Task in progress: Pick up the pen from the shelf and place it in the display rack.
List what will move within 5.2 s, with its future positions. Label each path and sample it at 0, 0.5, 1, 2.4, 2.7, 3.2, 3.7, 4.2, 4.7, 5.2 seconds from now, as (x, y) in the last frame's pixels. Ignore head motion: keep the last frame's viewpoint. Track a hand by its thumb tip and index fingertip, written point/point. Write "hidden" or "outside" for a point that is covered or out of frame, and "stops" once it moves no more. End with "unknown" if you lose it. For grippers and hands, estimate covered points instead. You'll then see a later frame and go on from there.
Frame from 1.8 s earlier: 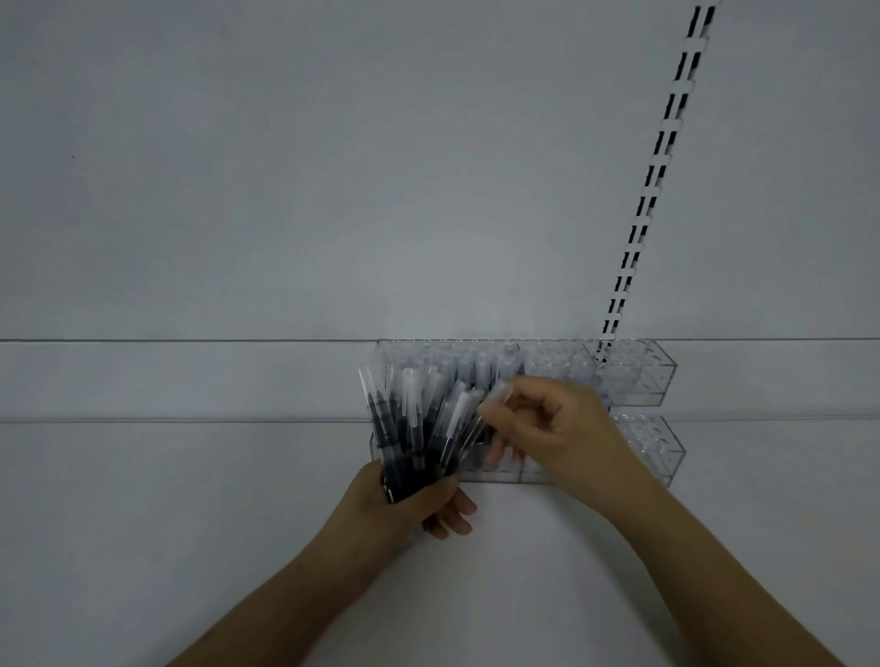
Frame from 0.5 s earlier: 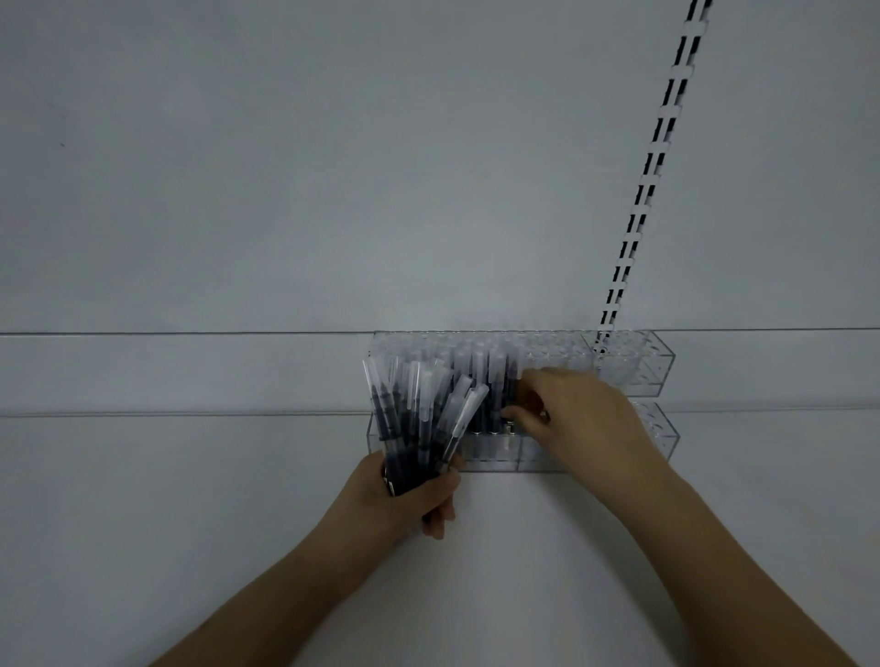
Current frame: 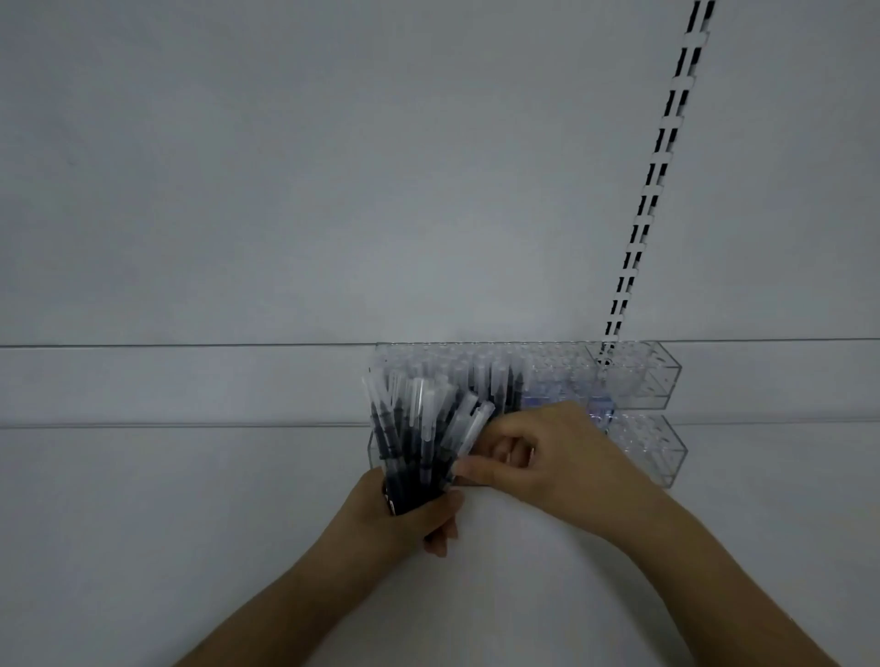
black pen with clear cap: (466, 444) (572, 379) (527, 398) hidden hidden hidden hidden hidden hidden hidden
black pen with clear cap: hidden hidden hidden (578, 370) (564, 377) (543, 395) (533, 392) (530, 404) hidden hidden
black pen with clear cap: hidden hidden hidden hidden hidden hidden hidden hidden (468, 460) (610, 367)
left hand: (459, 491)/(453, 515) (468, 492)/(463, 493) (469, 494)/(468, 493) (458, 497)/(469, 492) (458, 499)/(469, 493) (455, 498)/(468, 493) (462, 499)/(467, 494) (464, 502)/(469, 498) (462, 488)/(459, 512) (459, 487)/(469, 495)
right hand: (456, 459)/(483, 468) (581, 333)/(567, 366) (516, 388)/(539, 406) (592, 333)/(587, 353) (571, 343)/(568, 366) (536, 364)/(546, 378) (525, 370)/(540, 371) (581, 458)/(561, 431) (462, 461)/(486, 475) (635, 318)/(612, 347)

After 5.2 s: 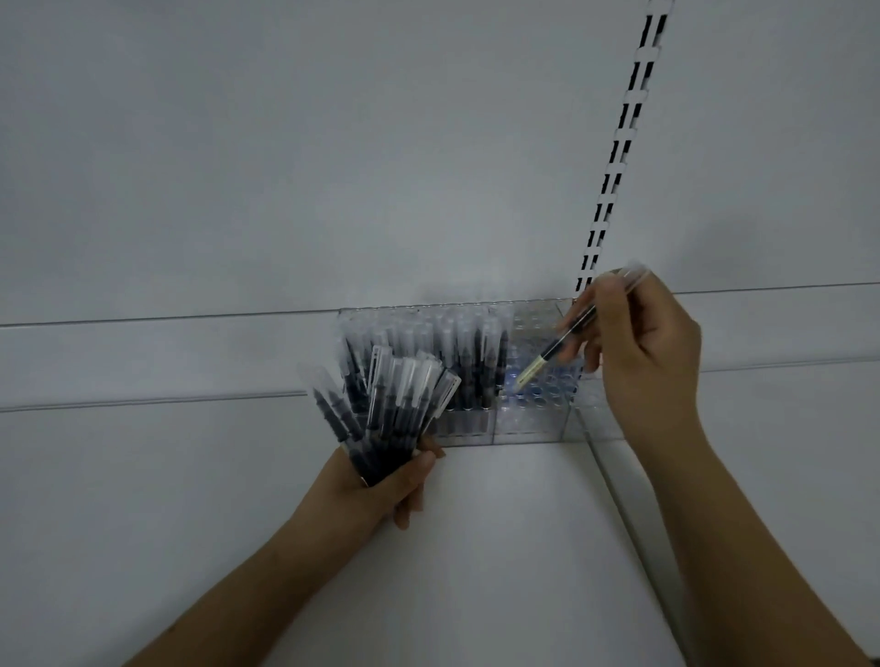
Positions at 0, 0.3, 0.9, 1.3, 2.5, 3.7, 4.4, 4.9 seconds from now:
bunch of black pens with clear caps: (386, 419) (392, 418) (392, 419) (397, 412) (429, 422) (437, 430) (432, 428) (432, 423)
black pen with clear cap: (577, 327) (536, 339) (506, 357) (504, 367) hidden hidden hidden hidden
black pen with clear cap: hidden hidden hidden hidden hidden (485, 408) (568, 329) (522, 358)
left hand: (429, 453)/(439, 460) (432, 454)/(436, 458) (431, 458)/(436, 459) (433, 456)/(436, 459) (473, 436)/(469, 484) (487, 439)/(490, 488) (479, 442)/(485, 455) (477, 442)/(481, 457)
right hand: (604, 276)/(580, 306) (546, 307)/(538, 328) (499, 348)/(523, 360) (498, 356)/(519, 374) (558, 334)/(556, 346) (487, 407)/(491, 406) (588, 308)/(587, 312) (527, 333)/(534, 348)

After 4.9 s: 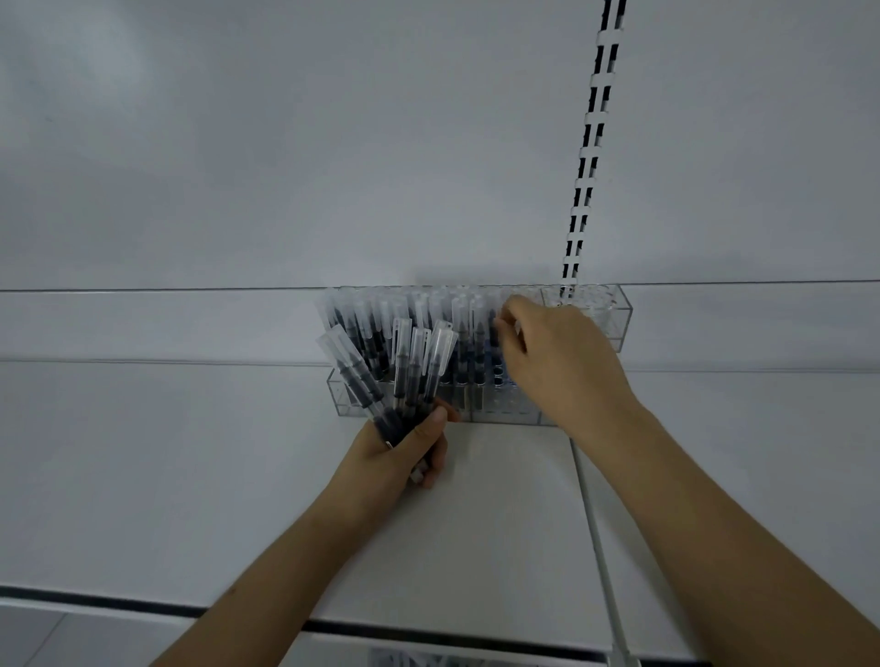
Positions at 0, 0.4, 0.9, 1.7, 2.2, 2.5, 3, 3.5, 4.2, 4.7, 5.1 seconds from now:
bunch of black pens with clear caps: (401, 389) (403, 391) (399, 392) (402, 390) (403, 391) (398, 390) (400, 390) (402, 390) (412, 388) (420, 394) (420, 390)
black pen with clear cap: hidden (445, 375) (543, 315) (500, 335) hidden hidden hidden hidden hidden hidden hidden
black pen with clear cap: hidden hidden hidden hidden (448, 388) (539, 328) (505, 343) hidden hidden hidden hidden
black pen with clear cap: hidden hidden hidden hidden hidden hidden hidden hidden (552, 322) (535, 314) (519, 336)
right hand: (499, 312)/(509, 328) (456, 360)/(456, 368) (574, 267)/(576, 284) (486, 317)/(504, 326) (443, 378)/(455, 389) (571, 282)/(561, 300) (500, 319)/(513, 340) (478, 337)/(507, 382) (571, 296)/(563, 310) (542, 284)/(545, 299) (522, 313)/(529, 319)

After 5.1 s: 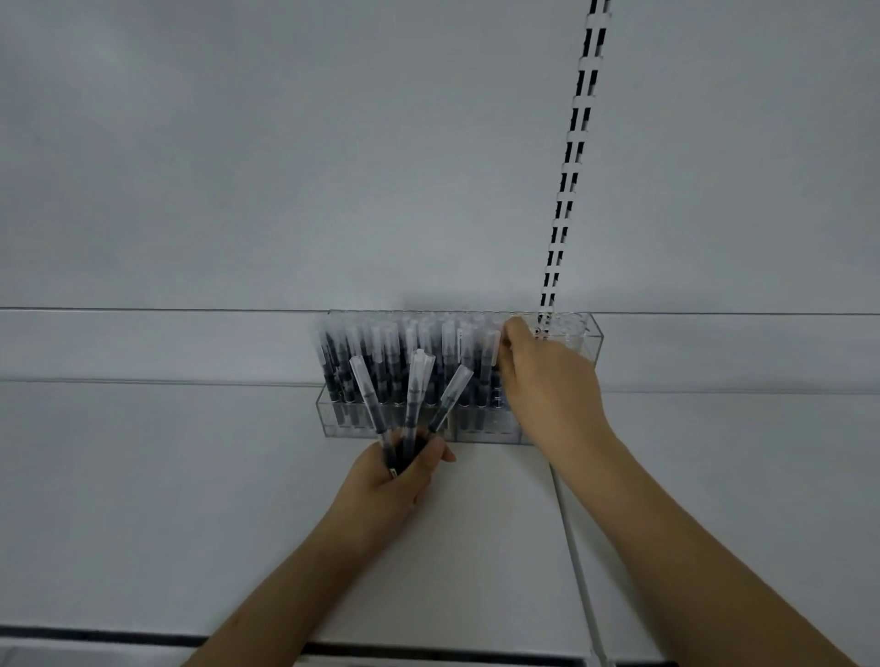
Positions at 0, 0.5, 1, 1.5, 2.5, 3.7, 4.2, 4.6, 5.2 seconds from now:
bunch of black pens with clear caps: (410, 413) (409, 413) (410, 418) (423, 407) stops
black pen with clear cap: (445, 404) (449, 406) (591, 333) (502, 363) hidden hidden hidden hidden hidden
black pen with clear cap: hidden hidden hidden hidden (535, 350) (502, 373) (495, 381) (499, 380) (501, 377)
left hand: (433, 437)/(446, 458) (436, 437)/(448, 459) (441, 446)/(449, 467) (440, 430)/(423, 472) (434, 435)/(455, 459) stops
right hand: (505, 340)/(511, 344) (482, 358)/(502, 397) (642, 301)/(606, 318) (494, 340)/(510, 364) (549, 317)/(530, 333) (502, 349)/(531, 385) (493, 377)/(509, 383) (492, 388)/(506, 388) (492, 398)/(515, 393)

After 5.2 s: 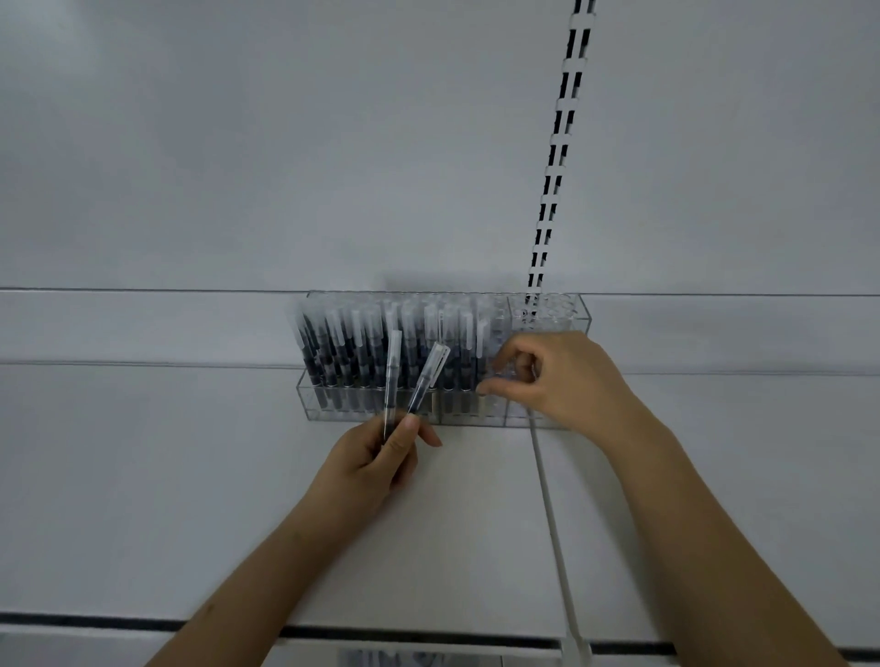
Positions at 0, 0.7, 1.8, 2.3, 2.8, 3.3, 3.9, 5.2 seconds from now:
black pen with clear cap: (424, 385) (558, 308) (511, 346) hidden hidden hidden hidden hidden
black pen with clear cap: (392, 386) (409, 400) (410, 400) (455, 385) (524, 328) (508, 350) hidden hidden
left hand: (412, 417)/(434, 442) (427, 432)/(445, 453) (427, 434)/(444, 455) (450, 458)/(449, 449) (471, 492)/(481, 444) (470, 491)/(481, 444) (354, 483)/(367, 433) outside
right hand: (475, 383)/(500, 377) (563, 297)/(563, 319) (508, 326)/(526, 352) (455, 366)/(448, 375) (524, 309)/(527, 328) (496, 348)/(516, 367) (278, 242)/(289, 199) outside

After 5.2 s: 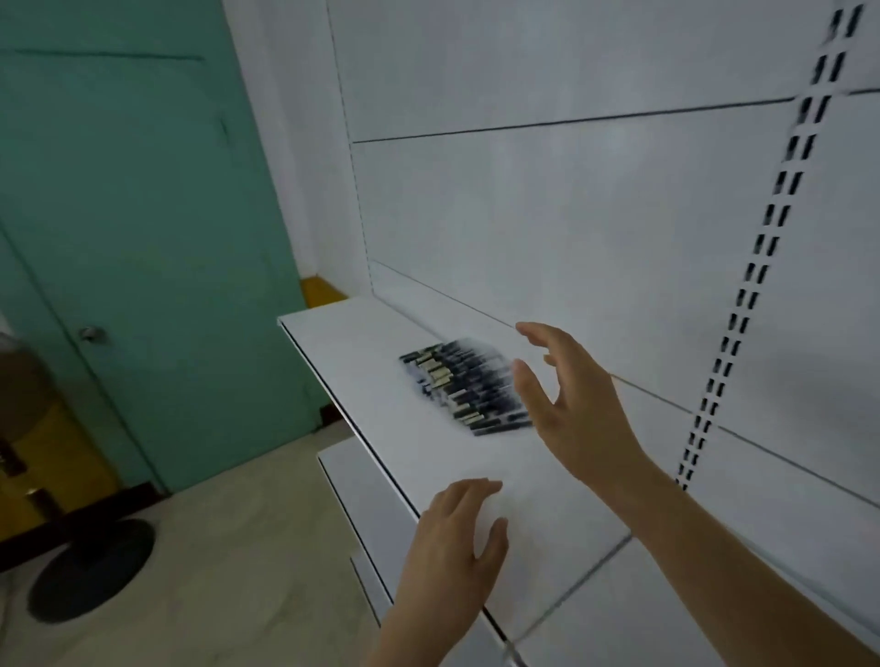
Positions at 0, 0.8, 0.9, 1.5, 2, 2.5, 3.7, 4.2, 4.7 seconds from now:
bunch of black pens with clear caps: (435, 358) (435, 358) (438, 354) (445, 351) (424, 339) (450, 367) hidden hidden hidden
left hand: (508, 515)/(508, 478) (430, 357)/(419, 335) (438, 359)/(426, 337) (431, 358)/(427, 344) (422, 350)/(419, 342) (443, 381)/(440, 369) unknown
right hand: (512, 361)/(514, 327) (437, 361)/(456, 337) (441, 364)/(462, 342) (441, 363)/(459, 345) (439, 349)/(461, 336) (470, 341)/(508, 319) unknown

